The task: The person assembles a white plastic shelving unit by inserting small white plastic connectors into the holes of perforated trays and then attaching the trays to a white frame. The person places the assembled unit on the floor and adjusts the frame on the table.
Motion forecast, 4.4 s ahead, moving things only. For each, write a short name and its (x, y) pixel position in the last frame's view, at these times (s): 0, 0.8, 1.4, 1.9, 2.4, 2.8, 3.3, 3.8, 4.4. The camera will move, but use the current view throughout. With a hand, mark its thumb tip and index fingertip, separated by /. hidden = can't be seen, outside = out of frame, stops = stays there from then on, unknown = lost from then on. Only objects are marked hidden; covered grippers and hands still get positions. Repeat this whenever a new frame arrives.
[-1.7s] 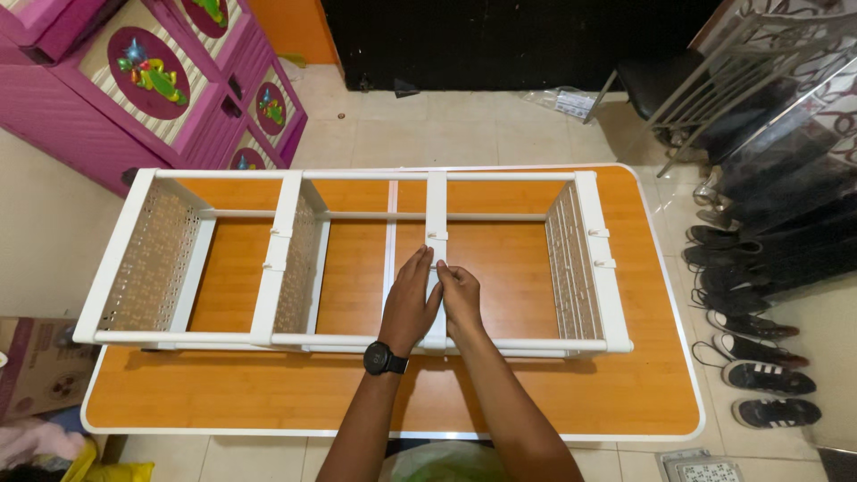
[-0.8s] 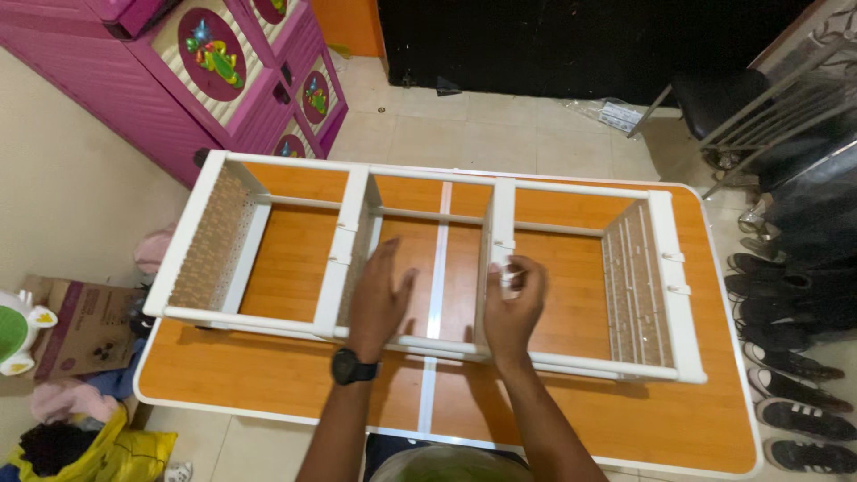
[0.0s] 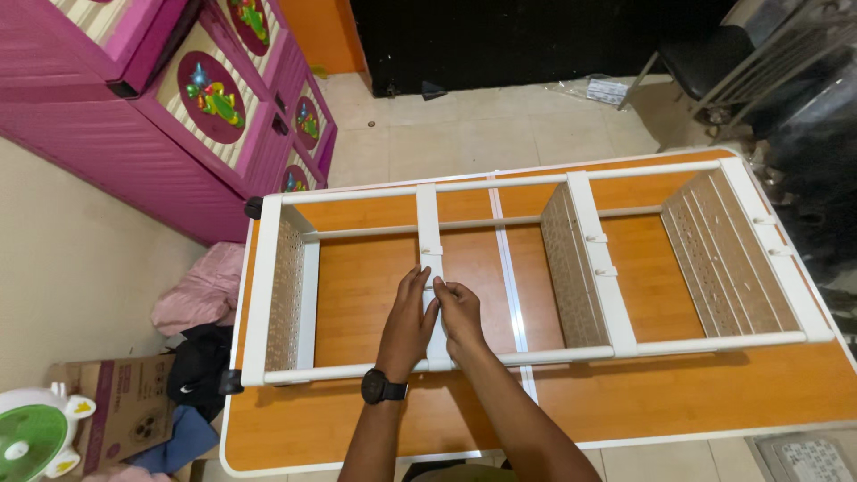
small white plastic hook clip: (431, 287) (436, 287) (450, 287) (475, 285) (596, 299) (760, 333) outside outside (854, 396)
left hand: (438, 302)/(428, 270) (436, 300)/(424, 271) (436, 302)/(424, 272) (470, 295)/(471, 277) (584, 308)/(588, 293) (750, 338)/(750, 314) outside outside (842, 402)/outside
right hand: (437, 280)/(433, 291) (446, 278)/(439, 290) (460, 279)/(452, 287) (483, 278)/(476, 289) (590, 310)/(595, 290) (750, 351)/(758, 327) outside outside (837, 402)/(852, 400)

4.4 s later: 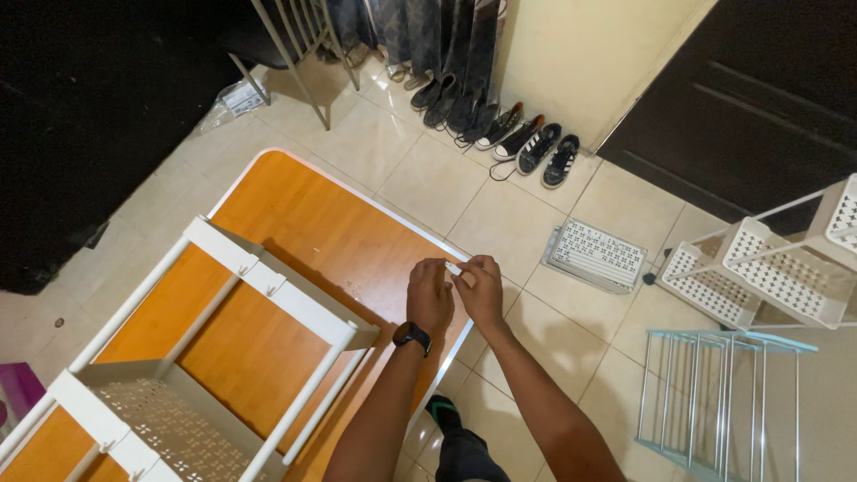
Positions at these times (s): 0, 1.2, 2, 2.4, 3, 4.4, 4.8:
small white plastic hook clip: (453, 269) (453, 267) (442, 253) stops
left hand: (445, 286)/(445, 261) (444, 293)/(433, 263) (191, 439)/(123, 413) outside outside outside outside
right hand: (455, 277)/(460, 267) (452, 279)/(464, 254) (188, 404)/(172, 362) outside outside outside outside

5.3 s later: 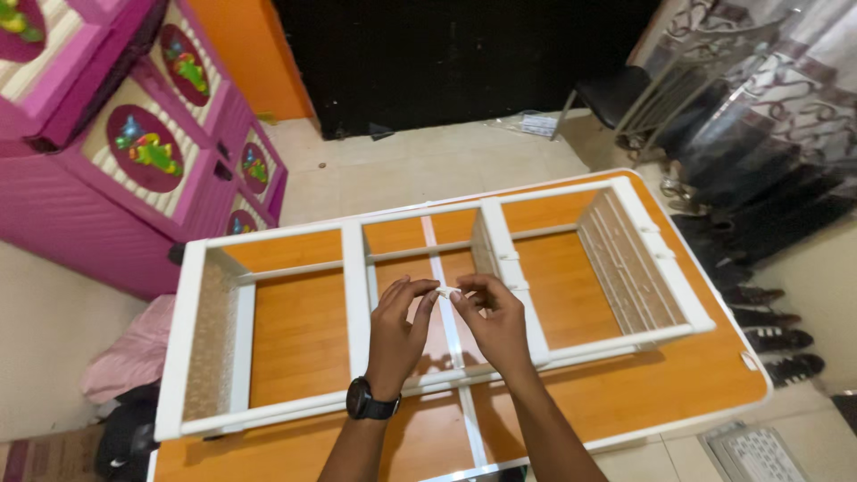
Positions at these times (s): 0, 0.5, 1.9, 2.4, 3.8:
small white plastic hook clip: (446, 291) (644, 320) (746, 391) (743, 389) (811, 332)
left hand: (435, 294)/(434, 285) (623, 317)/(622, 305) (730, 385)/(736, 381) (725, 385)/(729, 379) (637, 313)/(627, 284)
right hand: (454, 298)/(459, 284) (635, 332)/(644, 312) (727, 400)/(740, 400) (723, 397)/(735, 397) (694, 303)/(718, 294)

